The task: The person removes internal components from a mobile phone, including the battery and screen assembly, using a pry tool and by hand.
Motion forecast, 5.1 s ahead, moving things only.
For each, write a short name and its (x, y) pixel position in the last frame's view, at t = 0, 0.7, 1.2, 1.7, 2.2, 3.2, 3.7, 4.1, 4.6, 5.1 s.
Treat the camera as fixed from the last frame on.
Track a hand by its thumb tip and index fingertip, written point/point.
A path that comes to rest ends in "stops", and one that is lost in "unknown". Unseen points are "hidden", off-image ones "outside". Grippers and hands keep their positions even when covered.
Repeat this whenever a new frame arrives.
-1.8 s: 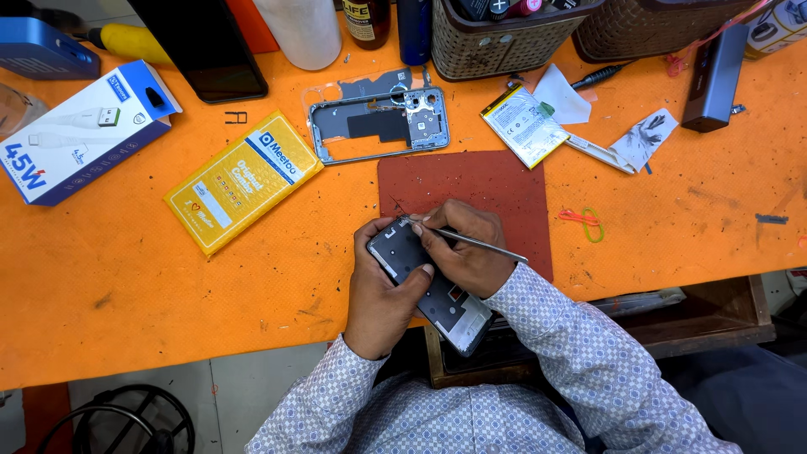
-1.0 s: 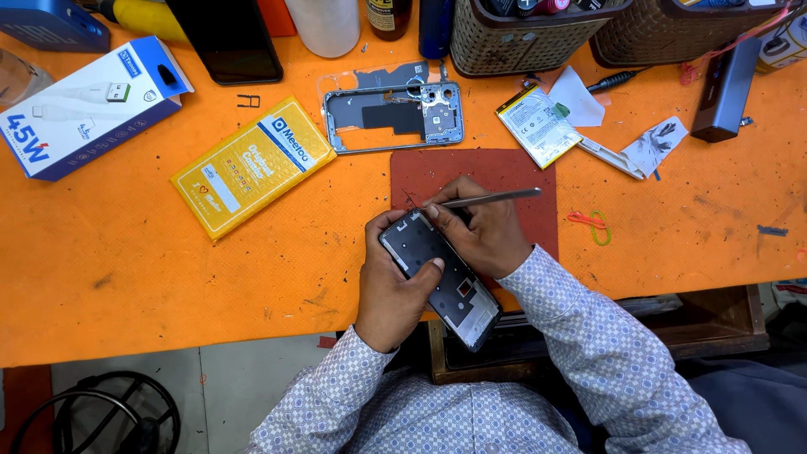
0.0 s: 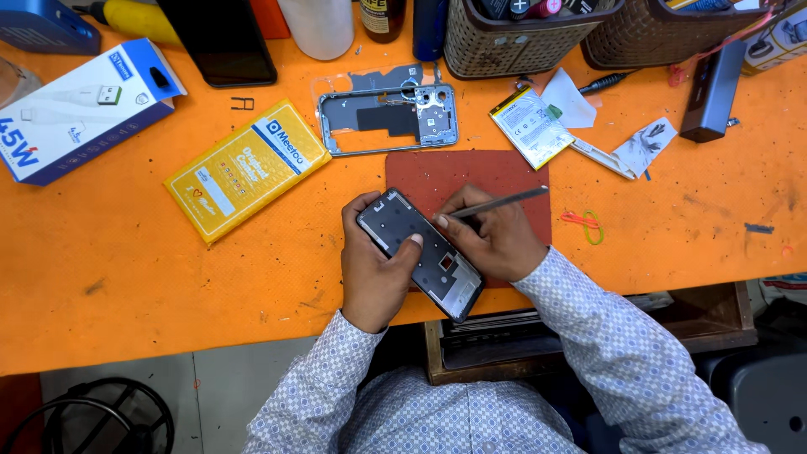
metal tweezers: (490, 204) (503, 213) (523, 245) (553, 267) (456, 156) (460, 161) (446, 144) (456, 153) (455, 161) (455, 162)
right hand: (439, 223)/(448, 219) (451, 231)/(453, 225) (470, 249)/(474, 247) (500, 281)/(502, 276) (407, 182)/(413, 174) (415, 186)/(423, 186) (406, 172)/(414, 173) (413, 181)/(420, 180) (414, 184)/(423, 186) (418, 192)/(428, 191)

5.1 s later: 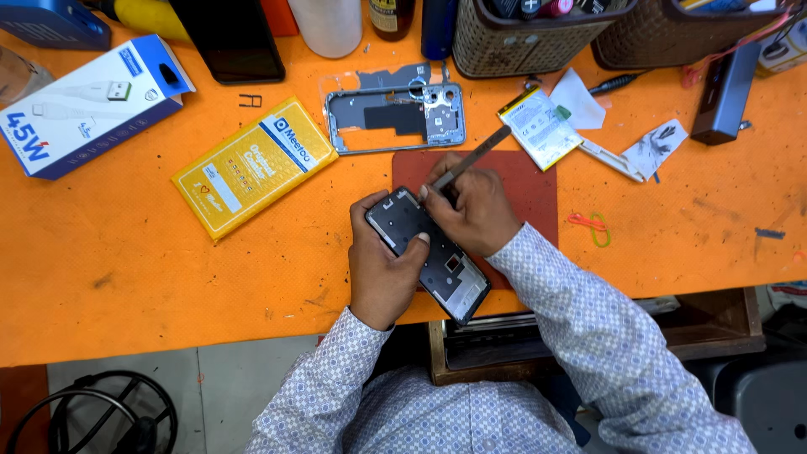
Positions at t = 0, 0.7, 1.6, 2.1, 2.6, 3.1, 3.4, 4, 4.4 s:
metal tweezers: (465, 163) (471, 161) (463, 163) (459, 157) (469, 163) (511, 225) (553, 271) (466, 170) (477, 246)
right hand: (427, 192)/(437, 192) (422, 185)/(425, 184) (422, 188)/(429, 191) (413, 179)/(429, 179) (419, 184)/(431, 184) (457, 235)/(474, 238) (496, 276)/(507, 276) (428, 201)/(436, 198) (441, 231)/(440, 218)

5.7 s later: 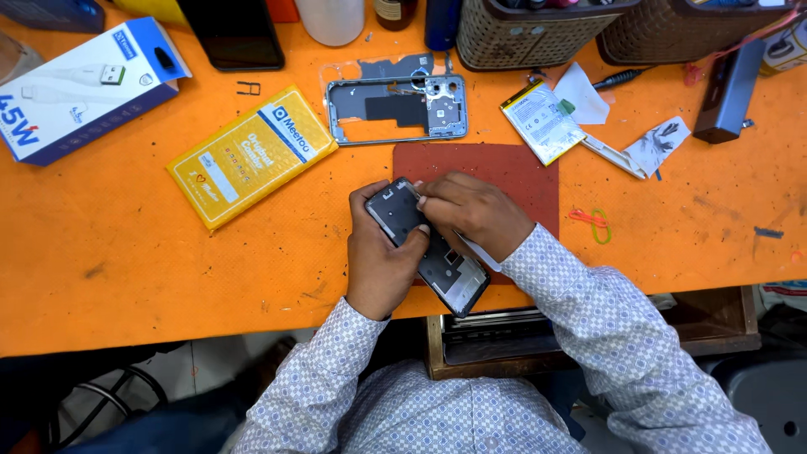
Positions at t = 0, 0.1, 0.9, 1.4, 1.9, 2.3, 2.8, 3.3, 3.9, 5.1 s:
black phone chassis: (427, 247) (428, 246) (443, 242) (442, 231) (436, 221) (434, 238) (450, 241) (441, 246) (437, 248) (446, 229)
metal tweezers: (456, 232) (463, 235) (676, 183) (675, 197) stops
stained white tissue: (658, 145) (658, 145) (702, 127) outside outside outside hidden hidden (413, 185) (417, 170)
left hand: (424, 227)/(388, 186) (422, 228)/(387, 187) (442, 226)/(425, 201) (440, 218)/(413, 175) (427, 210)/(398, 173) (431, 226)/(404, 187) (434, 217)/(403, 178) (424, 221)/(397, 191) (424, 222)/(396, 191) (426, 204)/(400, 176)
right hand: (440, 223)/(429, 206) (437, 218)/(431, 206) (698, 155)/(707, 127) outside outside outside unknown

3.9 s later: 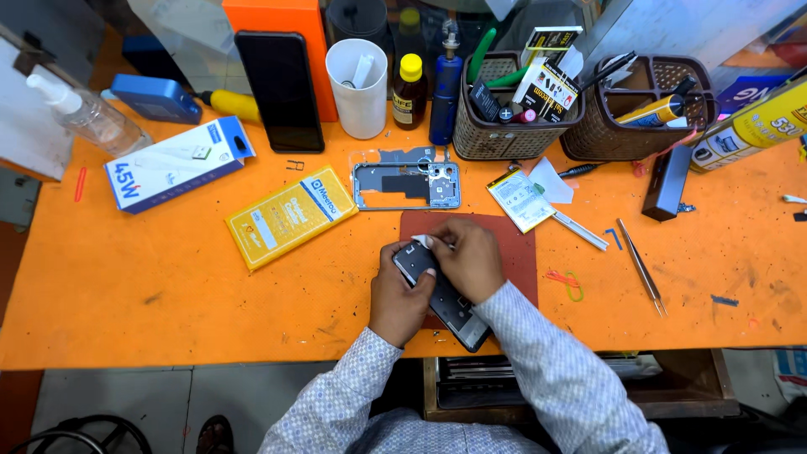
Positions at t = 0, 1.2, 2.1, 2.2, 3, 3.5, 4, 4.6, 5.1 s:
black phone chassis: (441, 295) (449, 281) (436, 305) (449, 305) (459, 302) (457, 300) (451, 296) (449, 293) (449, 290)
stained white tissue: (422, 241) (427, 231) (425, 268) (428, 269) (453, 277) (471, 283) (517, 335) (500, 294) (498, 276)
left hand: (430, 272)/(408, 247) (432, 259)/(411, 236) (420, 284)/(399, 262) (434, 284)/(413, 261) (447, 280)/(425, 256) (446, 282)/(422, 257) (443, 279)/(431, 261) (413, 261)/(463, 258) (414, 254)/(460, 257)
right hand: (429, 241)/(436, 238) (444, 233)/(449, 228) (433, 271)/(442, 265) (441, 266)/(452, 260) (452, 265)/(462, 262) (467, 277)/(471, 273) (507, 354)/(508, 328) (500, 300)/(504, 290) (499, 285)/(499, 270)

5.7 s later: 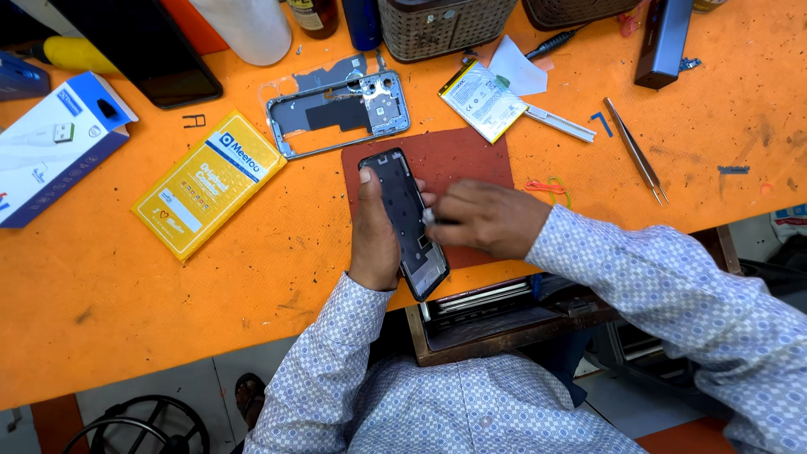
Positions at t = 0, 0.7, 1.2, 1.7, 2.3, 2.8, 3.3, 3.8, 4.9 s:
black phone chassis: (405, 224) (409, 224) (407, 226) (403, 224) (393, 217) (383, 188) (393, 155) (366, 173) (370, 217)
stained white tissue: (430, 217) (430, 204) (427, 209) (434, 230) (446, 252) (460, 227) (464, 208) hidden hidden
left hand: (359, 176)/(418, 184) (367, 173)/(422, 187) (365, 174)/(419, 186) (357, 176)/(419, 186) (334, 195)/(398, 165) (333, 154)/(384, 142) (334, 111)/(388, 97) (326, 132)/(379, 113) (309, 197)/(387, 174)
right hand: (458, 240)/(435, 231) (465, 226)/(440, 214) (462, 231)/(436, 219) (459, 256)/(440, 244) (464, 275)/(453, 254) (468, 250)/(468, 239) (475, 228)/(470, 221) (475, 221)/(465, 208) (407, 290)/(397, 278)

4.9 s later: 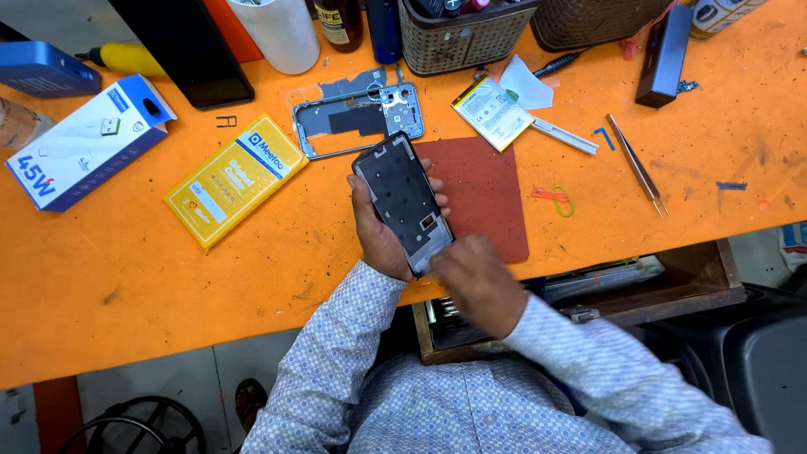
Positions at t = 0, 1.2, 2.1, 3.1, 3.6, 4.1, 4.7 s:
black phone chassis: (403, 204) (409, 197) (411, 201) (418, 201) (422, 208) (422, 244) (433, 228)
stained white tissue: hidden (411, 239) (401, 238) (383, 215) (407, 245) (382, 169) (392, 175)
left hand: (345, 180)/(422, 162) (340, 193)/(427, 159) (347, 183)/(431, 159) (360, 184)/(438, 155) (361, 178)/(441, 153) (381, 188)/(418, 171) (394, 175)/(461, 182)
right hand: (437, 280)/(428, 267) (425, 248)/(427, 238) (420, 272)/(404, 245) (404, 243)/(388, 213) (426, 270)/(411, 243) (402, 185)/(386, 158) (411, 178)/(410, 161)

